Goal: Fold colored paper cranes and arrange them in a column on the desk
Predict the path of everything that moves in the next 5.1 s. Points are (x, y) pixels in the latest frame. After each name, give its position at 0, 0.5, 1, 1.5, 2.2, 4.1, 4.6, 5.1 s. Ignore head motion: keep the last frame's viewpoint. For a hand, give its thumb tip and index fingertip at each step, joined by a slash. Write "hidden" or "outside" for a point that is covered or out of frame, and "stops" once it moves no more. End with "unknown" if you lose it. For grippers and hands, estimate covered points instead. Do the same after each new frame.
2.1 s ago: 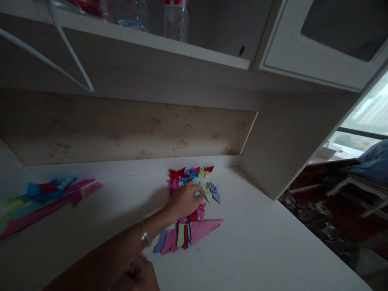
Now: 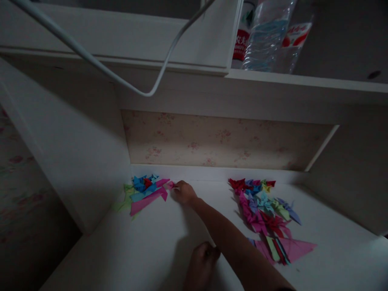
pink paper crane: (172, 185) (224, 237) (230, 258) (230, 259) (228, 254) hidden hidden (277, 190)
right hand: (176, 190)/(173, 188) (229, 244)/(225, 240) (245, 255)/(237, 246) (241, 253)/(237, 262) (239, 257)/(234, 264) unknown

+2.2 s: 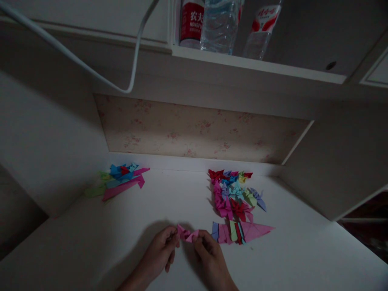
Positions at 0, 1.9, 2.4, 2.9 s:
pink paper crane: (188, 234) hidden hidden (250, 181)

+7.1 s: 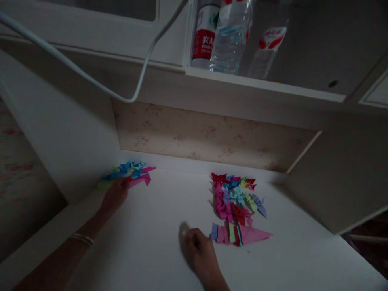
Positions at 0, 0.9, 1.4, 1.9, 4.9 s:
red paper crane: (127, 181) (186, 240) (188, 236) (186, 242) (234, 191)
left hand: (131, 184)/(130, 187) (184, 245)/(186, 240) (182, 238)/(183, 235) (181, 239)/(181, 238) (222, 190)/(221, 193)
right hand: (188, 240)/(186, 246) (186, 246)/(180, 243) (196, 238)/(191, 242) (194, 240)/(189, 245) (179, 261)/(174, 262)

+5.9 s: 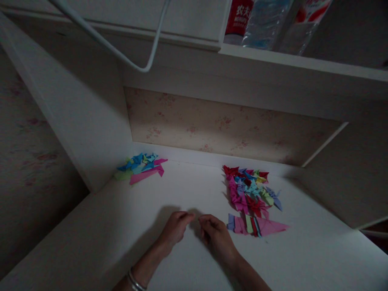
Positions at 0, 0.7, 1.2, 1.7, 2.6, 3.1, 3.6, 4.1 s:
blue paper crane: (149, 167) (149, 167) (149, 167) (173, 173) (202, 214) (203, 217) (203, 216) (200, 223)
left hand: (195, 214)/(188, 223) (192, 211)/(185, 222) (194, 212)/(194, 221) (195, 212)/(190, 224) (203, 222)/(202, 220) (204, 222)/(202, 230) (205, 223)/(202, 231) (206, 225)/(208, 227)
right hand: (201, 219)/(198, 223) (154, 176)/(151, 174) (150, 170)/(150, 170) (175, 180)/(178, 171) (213, 213)/(207, 217) (207, 214)/(204, 217) (207, 218)/(204, 220) (201, 226)/(201, 228)

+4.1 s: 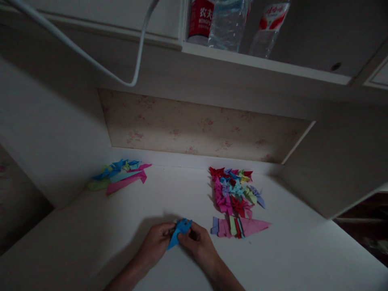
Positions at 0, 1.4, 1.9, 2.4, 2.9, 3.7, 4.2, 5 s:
blue paper crane: (180, 230) (181, 228) (182, 230) (197, 228) (279, 192) (266, 192) (268, 196) (263, 194)
left hand: (185, 232)/(188, 234) (185, 233)/(188, 236) (184, 235)/(189, 233) (186, 240)/(186, 232) (183, 235)/(183, 235) (182, 225)/(179, 233) unknown
right hand: (180, 234)/(181, 237) (178, 240)/(180, 216) (176, 242)/(176, 223) (204, 220)/(200, 227) (284, 190)/(280, 192) (269, 188)/(267, 192) (272, 189)/(269, 191) (269, 187)/(267, 190)

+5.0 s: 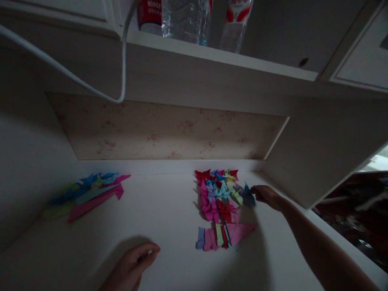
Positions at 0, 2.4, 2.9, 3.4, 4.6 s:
blue paper crane: (64, 196) (64, 196) (74, 200) (84, 203) (132, 198)
right hand: (253, 187)/(252, 190) outside outside outside outside

